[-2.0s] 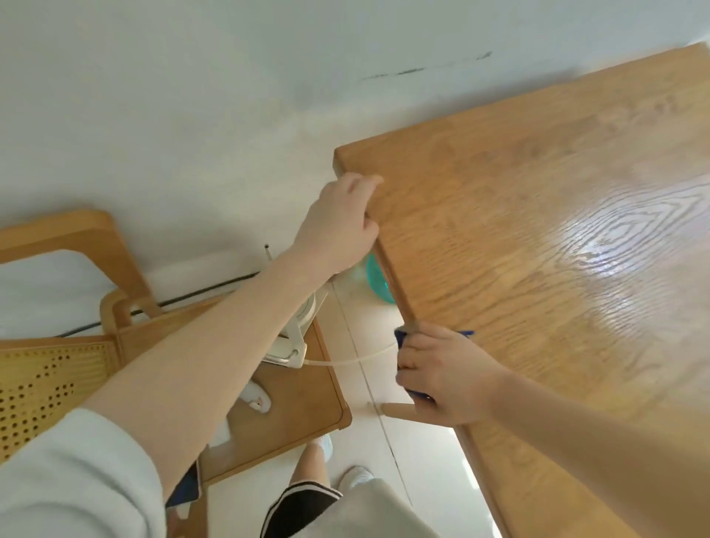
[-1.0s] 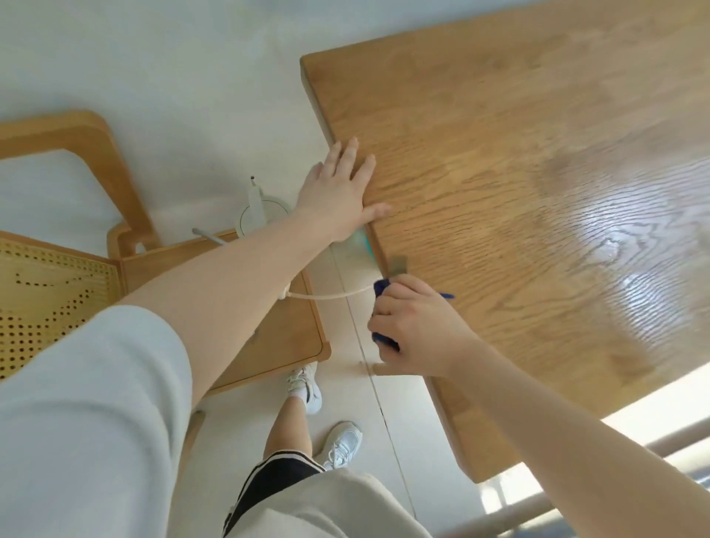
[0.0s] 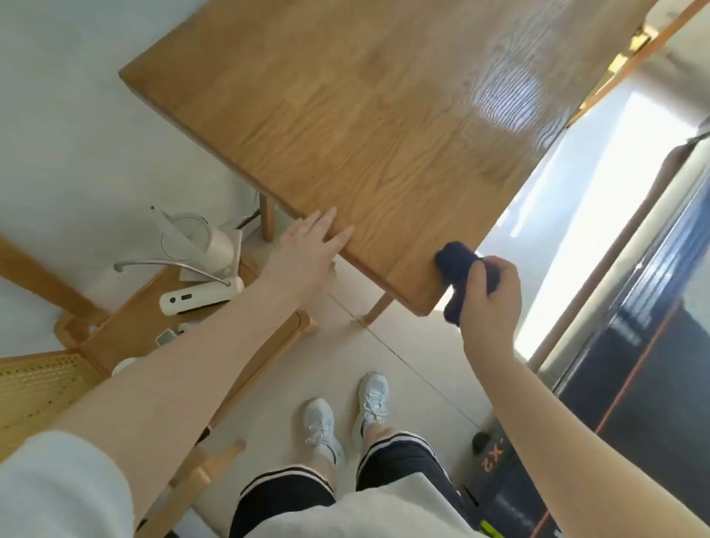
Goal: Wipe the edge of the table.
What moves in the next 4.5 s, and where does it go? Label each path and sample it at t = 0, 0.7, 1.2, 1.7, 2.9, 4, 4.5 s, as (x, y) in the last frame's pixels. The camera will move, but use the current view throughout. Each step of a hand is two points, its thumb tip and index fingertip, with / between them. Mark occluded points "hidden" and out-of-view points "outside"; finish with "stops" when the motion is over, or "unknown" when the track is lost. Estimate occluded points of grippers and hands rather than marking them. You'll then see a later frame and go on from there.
dark blue cloth: (459, 271) (474, 221) (517, 157) (549, 122) (601, 54) (628, 7) outside
left hand: (338, 259)/(350, 218) (407, 265)/(399, 201) (437, 238)/(409, 198) (482, 217)/(470, 128) (547, 80)/(539, 26) (586, 89)/(555, 44) (597, 51)/(563, 31)
right hand: (478, 267)/(477, 265) (462, 225)/(486, 204) (510, 165)/(526, 137) (544, 126)/(561, 100) (592, 59)/(621, 34) (624, 17)/outside outside

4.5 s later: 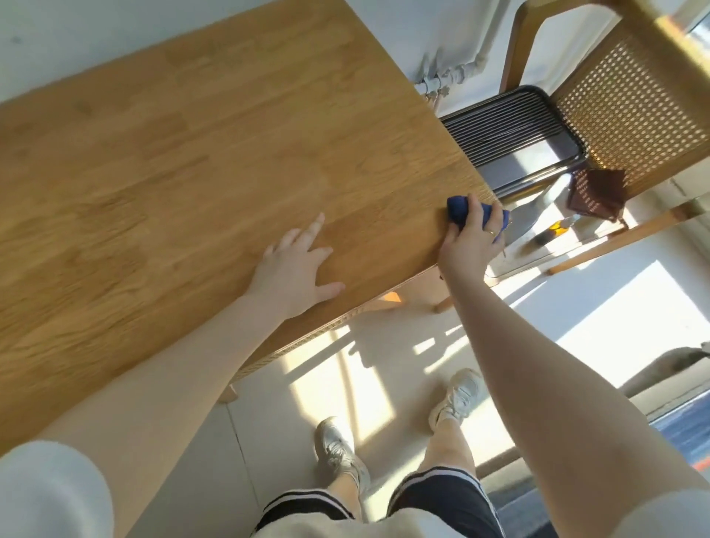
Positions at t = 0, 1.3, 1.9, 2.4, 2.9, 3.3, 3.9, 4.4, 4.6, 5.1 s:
dark blue cloth: (470, 213) (480, 185) (446, 147) (428, 114) (416, 91) (386, 53) (358, 23) (353, 13) (348, 5) (384, 54)
left hand: (346, 283)/(336, 239) (443, 242)/(413, 179) (400, 137)/(383, 104) (394, 154)/(363, 85) (392, 91)/(352, 45) (377, 74)/(339, 15) (376, 66)/(335, 9) (377, 68)/(337, 9) (373, 73)/(334, 12) (370, 70)/(343, 14)
right hand: (455, 225)/(467, 195) (476, 210)/(469, 182) (450, 177)/(432, 143) (426, 133)/(415, 105) (416, 102)/(410, 74) (386, 57)/(380, 40) (360, 28)/(356, 11) (353, 22)/outside (346, 15)/outside (387, 69)/(378, 38)

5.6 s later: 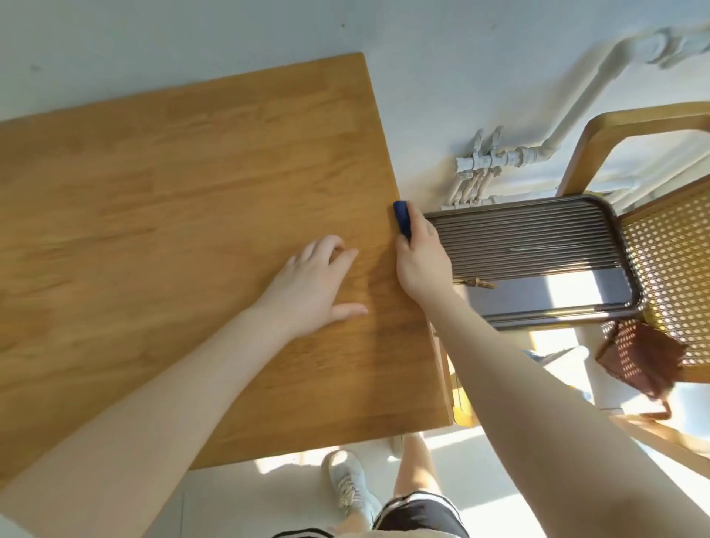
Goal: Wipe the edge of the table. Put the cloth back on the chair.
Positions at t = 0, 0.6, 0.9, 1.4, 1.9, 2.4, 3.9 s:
dark blue cloth: (403, 219) (436, 378) (346, 401) outside outside outside outside
left hand: (372, 306)/(359, 237) (341, 406)/(330, 300) (280, 390)/(289, 355) outside outside outside outside
right hand: (402, 231)/(408, 196) (429, 421)/(413, 376) (344, 422)/(322, 380) outside outside outside outside

